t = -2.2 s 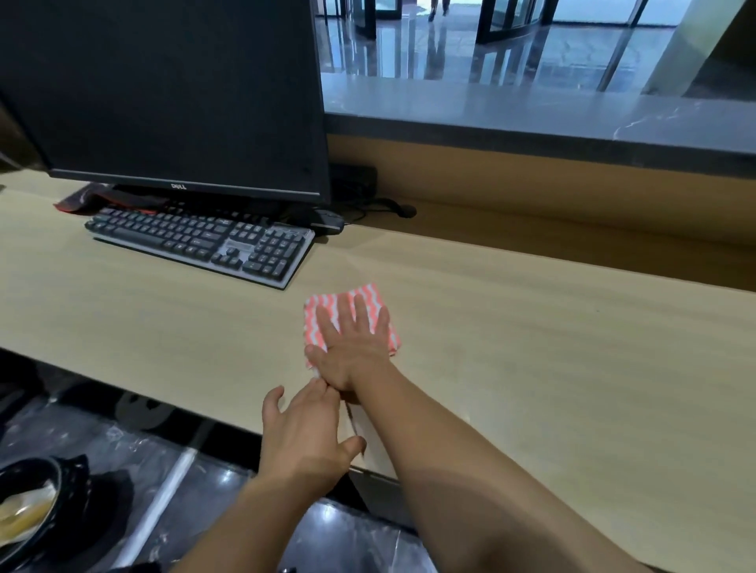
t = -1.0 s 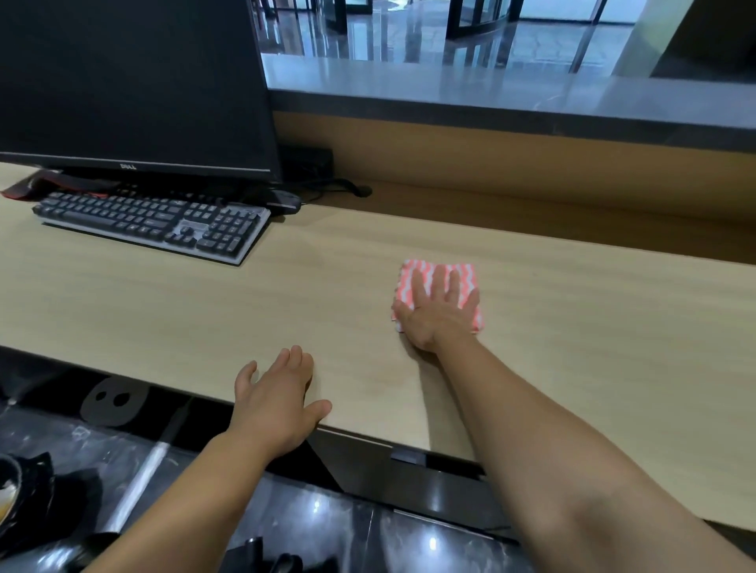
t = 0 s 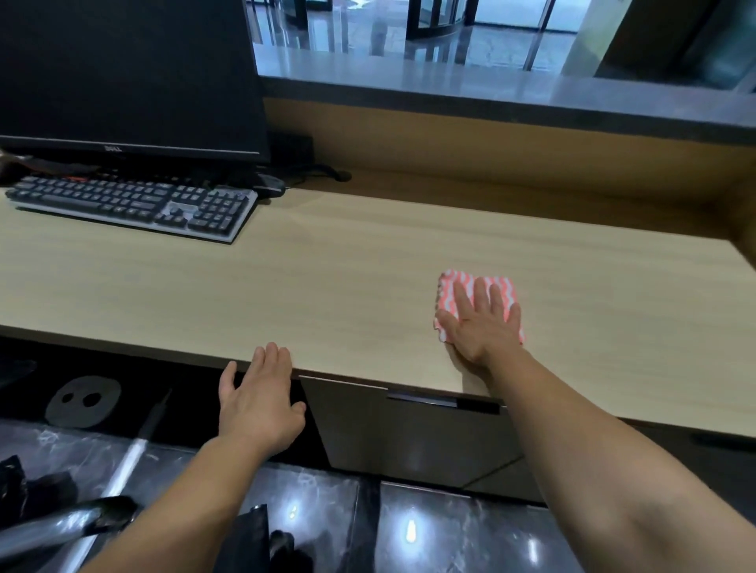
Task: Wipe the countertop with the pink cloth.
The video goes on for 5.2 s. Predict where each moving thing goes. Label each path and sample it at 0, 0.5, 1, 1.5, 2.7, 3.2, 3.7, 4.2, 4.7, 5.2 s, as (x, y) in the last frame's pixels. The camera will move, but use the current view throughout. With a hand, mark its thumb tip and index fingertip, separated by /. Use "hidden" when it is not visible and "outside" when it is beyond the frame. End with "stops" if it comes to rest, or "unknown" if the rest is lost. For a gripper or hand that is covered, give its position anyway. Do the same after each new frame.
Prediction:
pink and white zigzag cloth: (477, 308) (351, 332) (433, 341) (557, 363) (688, 320) (615, 344) (587, 296) (549, 111) (463, 12) (459, 75)
left hand: (302, 390)/(281, 334) (283, 408)/(268, 348) (335, 402)/(334, 343) (367, 408)/(379, 363) (528, 350)/(528, 305) (583, 321)/(571, 281) (558, 247)/(557, 214) (453, 116)/(459, 69) (389, 83)/(389, 45) (376, 82)/(385, 75)
right hand: (443, 309)/(458, 279) (310, 338)/(332, 300) (395, 348)/(408, 309) (514, 351)/(542, 325) (653, 318)/(661, 292) (588, 354)/(585, 313) (597, 270)/(578, 287) (581, 83)/(560, 86) (472, 36)/outside (430, 69)/(430, 55)

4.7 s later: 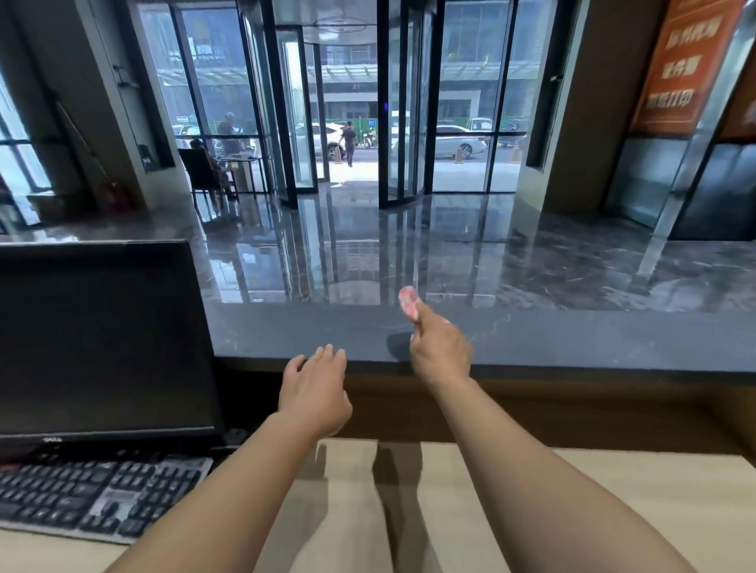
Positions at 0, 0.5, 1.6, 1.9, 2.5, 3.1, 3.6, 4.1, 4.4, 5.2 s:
pink and white zigzag cloth: (409, 304) (417, 329) (296, 319) (347, 320) (433, 329) (290, 345) (437, 355) (418, 354) (330, 352) (389, 350)
left hand: (344, 378)/(342, 336) (333, 364)/(343, 348) (260, 386)/(267, 333) (294, 375)/(300, 328) (318, 374)/(322, 327) (245, 407)/(252, 354) (365, 393)/(367, 343) (340, 406)/(342, 361) (267, 418)/(277, 379) (361, 409)/(373, 362)
right hand: (420, 324)/(410, 293) (388, 329)/(388, 310) (265, 332)/(265, 311) (319, 323)/(321, 306) (400, 327)/(407, 307) (270, 373)/(257, 332) (419, 379)/(401, 335) (395, 367)/(379, 354) (307, 371)/(296, 350) (373, 370)/(355, 347)

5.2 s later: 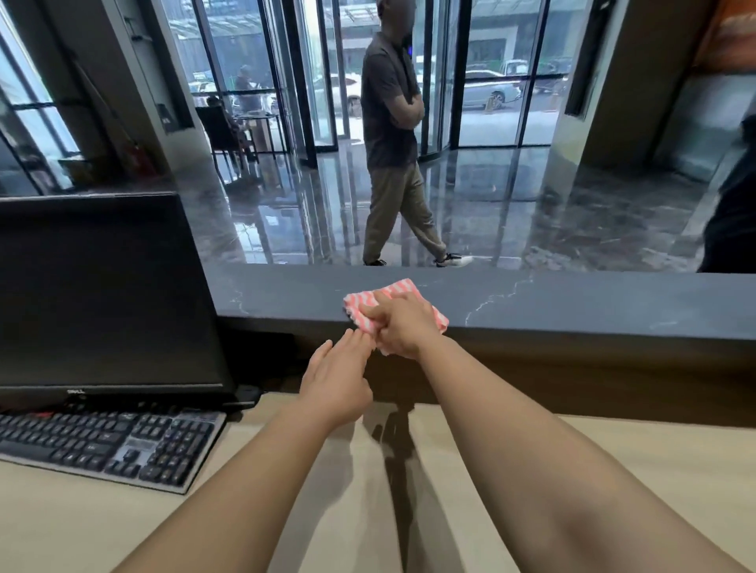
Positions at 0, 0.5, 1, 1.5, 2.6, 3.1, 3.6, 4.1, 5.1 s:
pink and white zigzag cloth: (393, 311) (608, 324) (667, 328) (492, 311) (498, 280) (589, 285) outside (737, 296) outside
left hand: (360, 370)/(374, 322) (569, 382)/(571, 325) (626, 378)/(626, 325) (460, 349)/(459, 303) (475, 326)/(476, 300) (552, 324)/(542, 315) (688, 336)/(678, 313) (660, 342)/(672, 304) (615, 358)/(629, 303)
right hand: (376, 331)/(358, 307) (592, 345)/(565, 310) (644, 348)/(610, 328) (477, 333)/(456, 311) (472, 281)/(467, 262) (563, 285)/(554, 267) outside (702, 298)/(690, 273) outside/(745, 291)

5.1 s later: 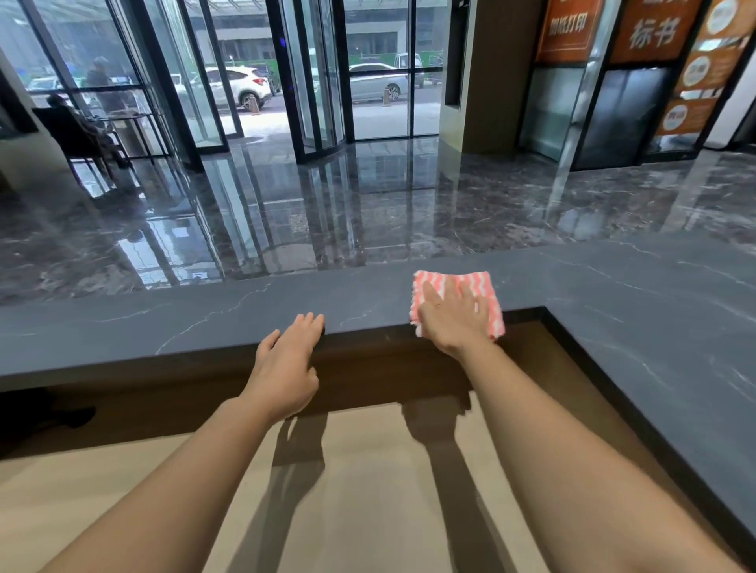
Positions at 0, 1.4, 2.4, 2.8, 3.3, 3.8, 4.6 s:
pink and white zigzag cloth: (456, 304) (557, 293) (699, 371) (613, 314) (557, 273) (580, 255) (671, 254)
left hand: (303, 361)/(317, 303) (484, 348)/(497, 296) (665, 455)/(670, 382) (642, 379)/(631, 327) (630, 324)/(594, 304) (624, 316)/(585, 313) (635, 322)/(616, 335)
right hand: (431, 305)/(430, 275) (544, 294)/(530, 279) (659, 384)/(661, 378) (596, 324)/(569, 295) (545, 280)/(522, 265) (566, 257)/(547, 242) (650, 258)/(638, 237)

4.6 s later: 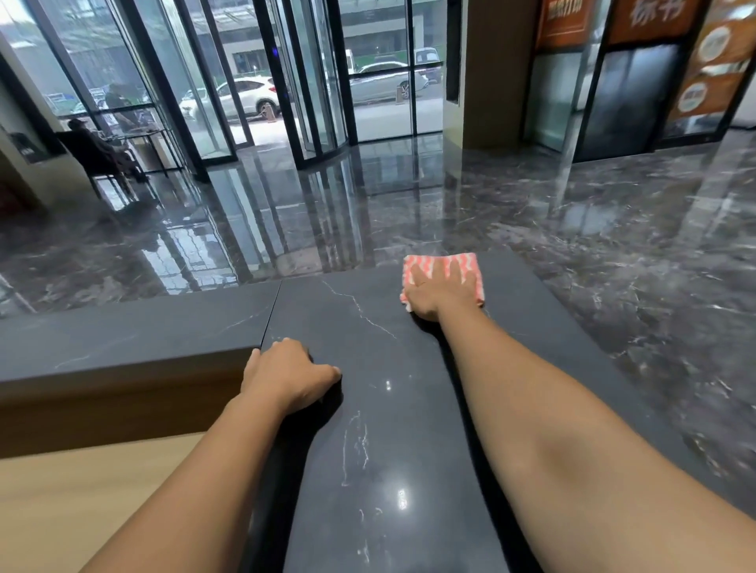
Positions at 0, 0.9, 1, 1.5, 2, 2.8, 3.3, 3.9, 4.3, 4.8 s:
pink and white zigzag cloth: (443, 281) (534, 286) (536, 290) (380, 348) (444, 330) (472, 366) (505, 368) (528, 407) (423, 441) (628, 426)
left hand: (333, 365)/(311, 379) (330, 363)/(317, 388) (334, 361)/(315, 388) (322, 423)/(295, 403) (349, 435)/(318, 404) (341, 436)/(325, 440) (351, 430)/(325, 434) (346, 442)/(314, 442) outside/(324, 513) outside/(318, 519)
right hand: (411, 287)/(417, 262) (510, 290)/(508, 268) (506, 293)/(505, 270) (343, 364)/(346, 329) (410, 341)/(416, 308) (429, 381)/(441, 334) (460, 376)/(475, 334) (486, 415)/(498, 367) (379, 456)/(400, 395) (589, 438)/(592, 383)

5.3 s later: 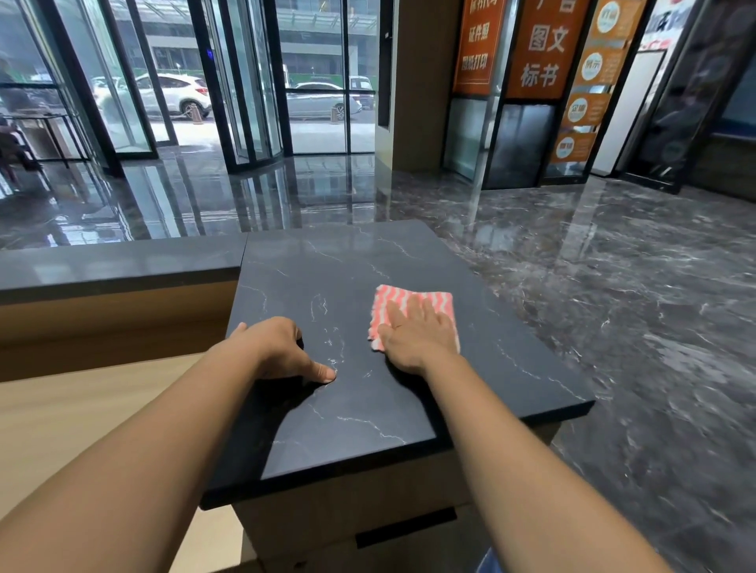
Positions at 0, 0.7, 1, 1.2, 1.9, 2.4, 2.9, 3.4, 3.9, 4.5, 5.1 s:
pink and white zigzag cloth: (413, 319) (498, 309) (498, 315) (442, 336) (524, 339) (430, 390) (521, 368) (469, 348) (378, 284) (327, 245) (279, 262)
left hand: (341, 368)/(298, 343) (340, 368)/(298, 344) (341, 365)/(301, 342) (342, 370)/(303, 353) (333, 363)/(296, 342) (340, 380)/(330, 377) (338, 381)/(327, 374) (338, 369)/(325, 372) (263, 310)/(257, 280) (263, 312)/(262, 300) (262, 312)/(264, 308)
right hand: (389, 327)/(393, 297) (473, 316)/(473, 293) (470, 318)/(469, 295) (409, 340)/(409, 311) (497, 346)/(491, 320) (391, 393)/(391, 354) (490, 376)/(484, 339) (438, 353)/(439, 319) (348, 285)/(355, 267) (305, 246)/(306, 234) (258, 267)/(255, 251)

